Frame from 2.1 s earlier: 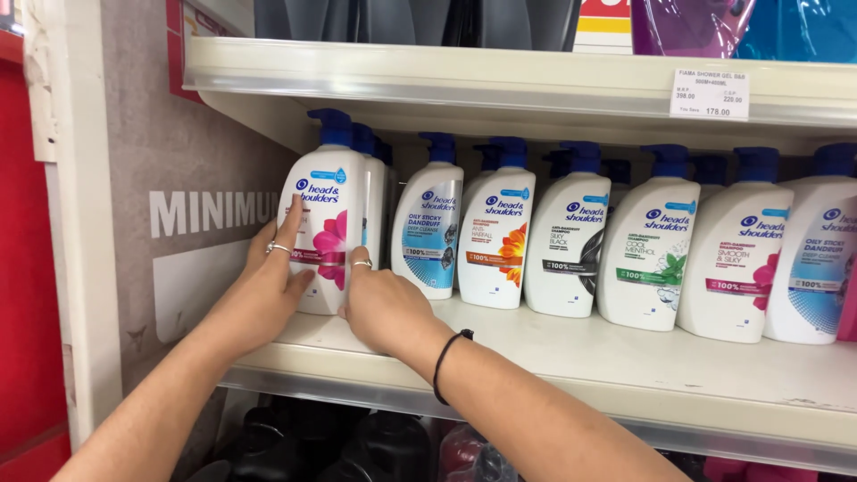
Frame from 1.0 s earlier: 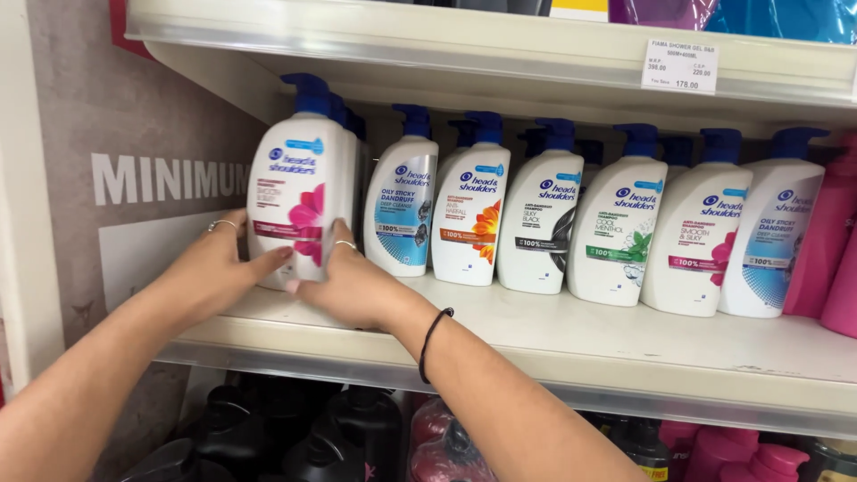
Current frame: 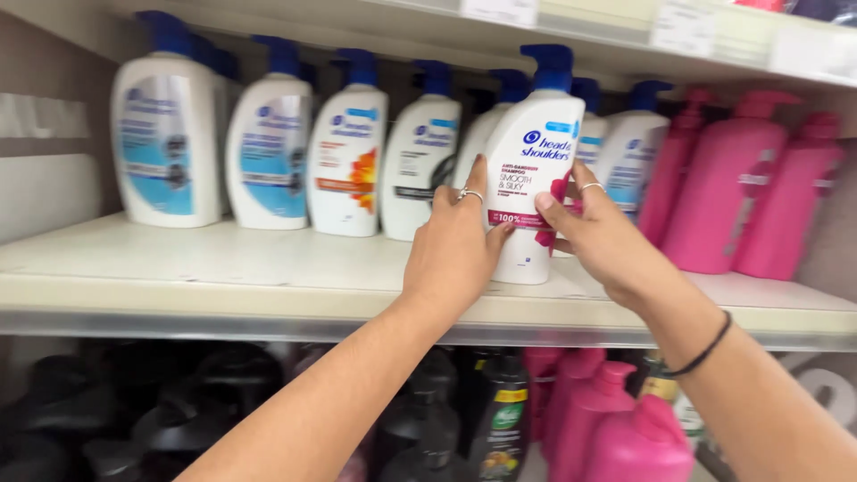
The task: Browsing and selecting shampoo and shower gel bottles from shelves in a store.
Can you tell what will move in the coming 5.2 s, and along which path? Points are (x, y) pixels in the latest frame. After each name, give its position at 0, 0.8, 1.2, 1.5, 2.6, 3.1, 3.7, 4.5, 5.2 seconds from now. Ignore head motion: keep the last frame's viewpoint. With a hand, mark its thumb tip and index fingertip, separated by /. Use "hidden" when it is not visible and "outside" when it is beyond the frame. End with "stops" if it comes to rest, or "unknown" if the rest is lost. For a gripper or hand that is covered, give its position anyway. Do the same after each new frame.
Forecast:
white Head & Shoulders bottle with pink flower: (530, 181) (622, 184) (613, 201) stops
large pink Sunsilk pump bottle: (643, 449) (643, 449) (643, 449) (624, 453) (684, 478) outside outside outside (817, 217)
left hand: (512, 228)/(476, 153) (600, 244)/(573, 172) (658, 417)/(643, 370) (641, 474)/(585, 415) outside/(629, 438) outside/(823, 301) outside outside outside/(797, 112)
right hand: (536, 197)/(539, 163) (615, 224)/(657, 169) (693, 351)/(736, 313) (636, 468)/(655, 427) outside/(699, 460) outside outside outside outside/(796, 174)

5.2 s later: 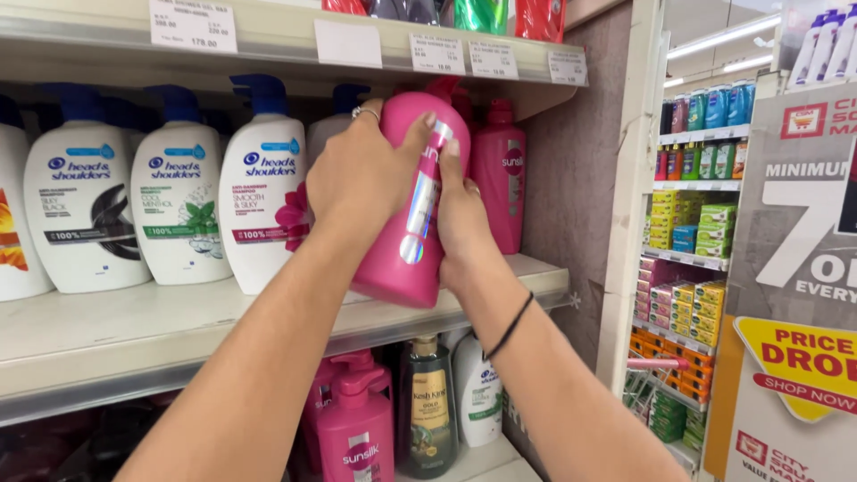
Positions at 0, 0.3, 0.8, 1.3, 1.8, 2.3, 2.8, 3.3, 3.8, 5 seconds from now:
large pink Sunsilk pump bottle: (412, 198) (415, 194) (404, 192) (400, 192) (397, 202) (346, 287) stops
small pink Sunsilk pump bottle: (356, 435) (356, 435) (356, 435) (356, 435) (356, 435) (356, 435) (356, 435) outside (373, 480) (340, 481)
small pink Sunsilk pump bottle: (359, 368) (359, 368) (359, 368) (359, 368) (359, 368) (359, 368) (359, 368) (359, 368) (350, 417) (332, 403)
left hand: (431, 122)/(378, 105) (412, 132)/(364, 108) (429, 229)/(351, 138) (432, 265)/(345, 164) (410, 215)/(353, 169) (388, 312)/(386, 272) outside outside outside/(308, 473) outside/(315, 455)
right hand: (452, 142)/(417, 161) (446, 148)/(454, 147) (428, 183)/(455, 147) (430, 200)/(446, 189) (423, 215)/(455, 194) (427, 297)/(454, 247) outside/(435, 480) outside outside/(409, 474) (409, 461)/(452, 424)

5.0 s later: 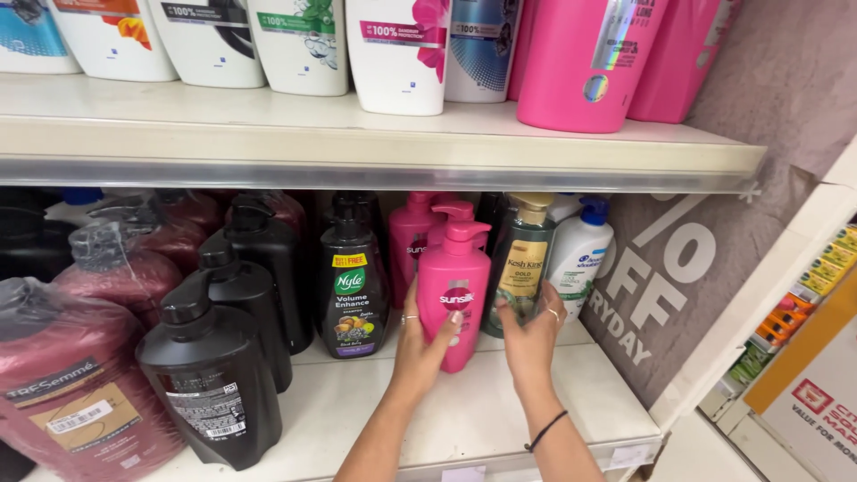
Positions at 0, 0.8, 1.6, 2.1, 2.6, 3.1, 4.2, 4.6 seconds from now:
small pink Sunsilk pump bottle: (453, 295) (474, 301) (479, 287) (489, 301) stops
small pink Sunsilk pump bottle: (446, 234) (446, 258) (449, 248) (452, 275) stops
small pink Sunsilk pump bottle: (412, 245) (411, 246) (431, 232) (433, 249) stops
black Sunsilk pump bottle: (212, 382) (212, 382) (212, 382) (212, 382) (212, 382) (264, 383) (210, 397) (204, 401)
left hand: (457, 315)/(422, 275) (418, 265)/(387, 256) (439, 278)/(419, 253) (411, 325)/(368, 294) (307, 420)/(249, 403) (167, 412)/(5, 423) (164, 458)/(106, 418) (201, 474)/(122, 418)
right hand: (501, 300)/(547, 281) (478, 305)/(514, 276) (464, 315)/(519, 276) (443, 351)/(482, 300) (356, 398)/(395, 330) (218, 453)/(309, 339) (184, 441)/(275, 354) (142, 441)/(249, 353)

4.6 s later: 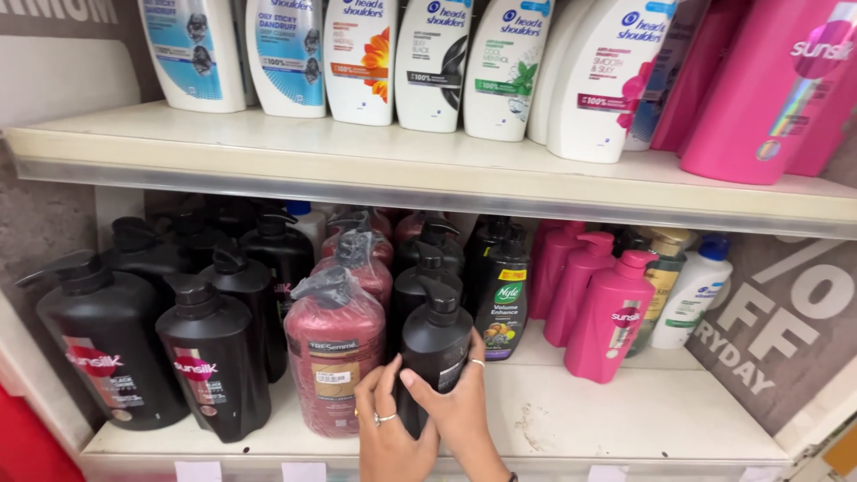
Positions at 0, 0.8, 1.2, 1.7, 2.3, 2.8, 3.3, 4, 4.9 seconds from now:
black Sunsilk pump bottle: (434, 355) (416, 368) (423, 366) (412, 353) (420, 372) (420, 372) (420, 372) hidden hidden
left hand: (432, 410)/(393, 356) (431, 421)/(376, 350) (448, 412)/(396, 367) (438, 398)/(408, 369) (426, 387)/(388, 357) (426, 376)/(390, 335) (527, 189)/(510, 107) outside outside
right hand: (408, 374)/(461, 323) (423, 406)/(441, 342) (445, 387)/(456, 346) (445, 388)/(448, 357) (447, 384)/(475, 344) (446, 385)/(466, 344) (619, 263)/(655, 216) outside outside

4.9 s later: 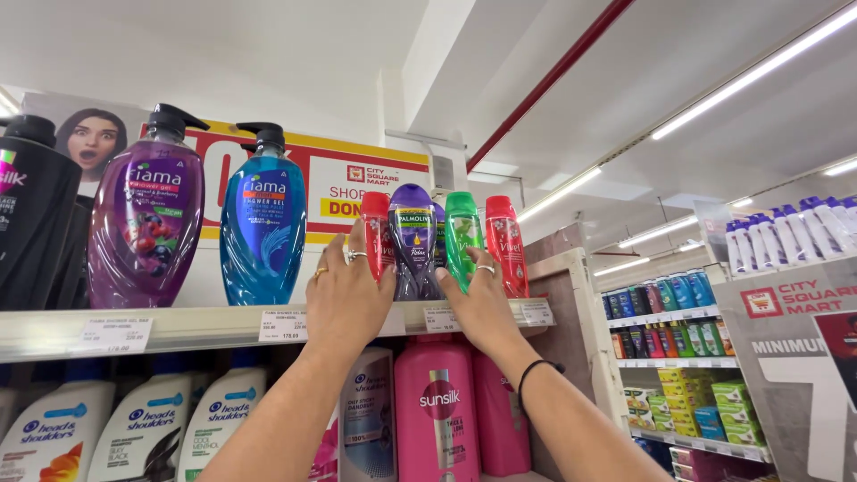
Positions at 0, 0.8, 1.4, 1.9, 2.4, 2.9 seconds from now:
red Vivel body wash bottle: (378, 241) (382, 250) (383, 243) (350, 242) (344, 243) (357, 248)
purple Palmolive shower gel bottle: (414, 242) (418, 249) (418, 246) (413, 244) (391, 243) (401, 243)
left hand: (392, 272)/(352, 221) (394, 293)/(383, 276) (396, 282)/(372, 291) (352, 291)/(317, 246) (338, 285)/(332, 252) (412, 283)/(403, 268)
right hand: (442, 271)/(476, 248) (421, 296)/(449, 263) (410, 290)/(448, 266) (414, 285)/(446, 255) (406, 280)/(417, 259) (472, 277)/(484, 257)

